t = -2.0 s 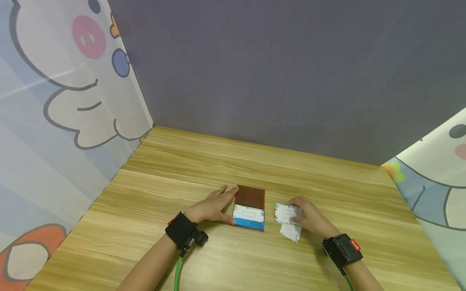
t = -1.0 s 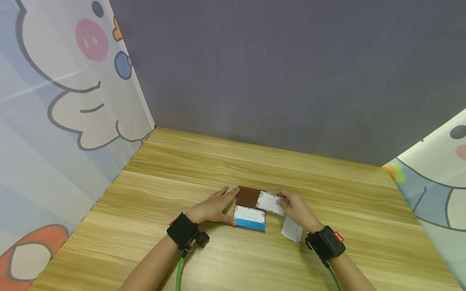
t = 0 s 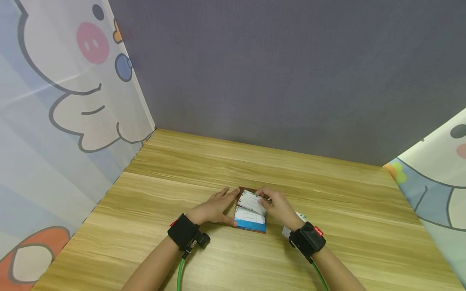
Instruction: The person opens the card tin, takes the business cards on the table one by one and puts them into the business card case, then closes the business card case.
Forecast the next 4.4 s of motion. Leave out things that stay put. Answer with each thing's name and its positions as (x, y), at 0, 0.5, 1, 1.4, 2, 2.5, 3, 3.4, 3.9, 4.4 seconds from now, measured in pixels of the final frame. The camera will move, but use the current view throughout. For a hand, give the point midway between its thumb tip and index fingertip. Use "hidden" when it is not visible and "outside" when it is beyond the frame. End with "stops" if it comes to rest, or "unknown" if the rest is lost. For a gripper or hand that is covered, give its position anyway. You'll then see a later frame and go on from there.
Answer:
white patterned business card: (252, 202) (250, 207) (249, 210) (249, 212) (249, 214) stops
right hand: (257, 202) (253, 207) (253, 209) (253, 211) (252, 213) (256, 213) (271, 214) (282, 217) (291, 221) (296, 230)

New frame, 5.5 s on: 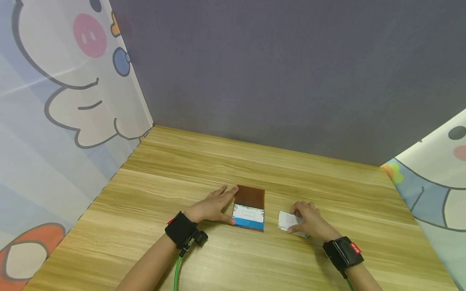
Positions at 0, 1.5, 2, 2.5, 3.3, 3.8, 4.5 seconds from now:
white business card: (292, 223) (262, 202) (251, 202) (249, 206) (248, 211) stops
right hand: (292, 228) (265, 199) (253, 200) (249, 203) (249, 211) (248, 219) (249, 224)

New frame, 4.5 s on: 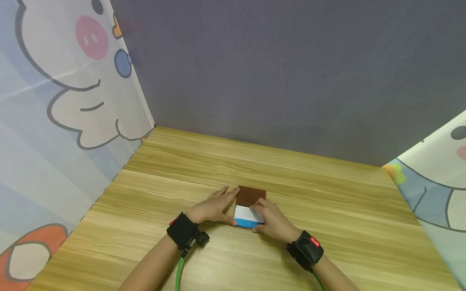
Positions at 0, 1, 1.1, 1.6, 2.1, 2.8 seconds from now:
orange-brown business card case: (250, 208) (251, 209) (251, 209) (251, 210) (250, 218) (251, 218)
right hand: (250, 225) (264, 202) (265, 200) (269, 196) (268, 216) (262, 227)

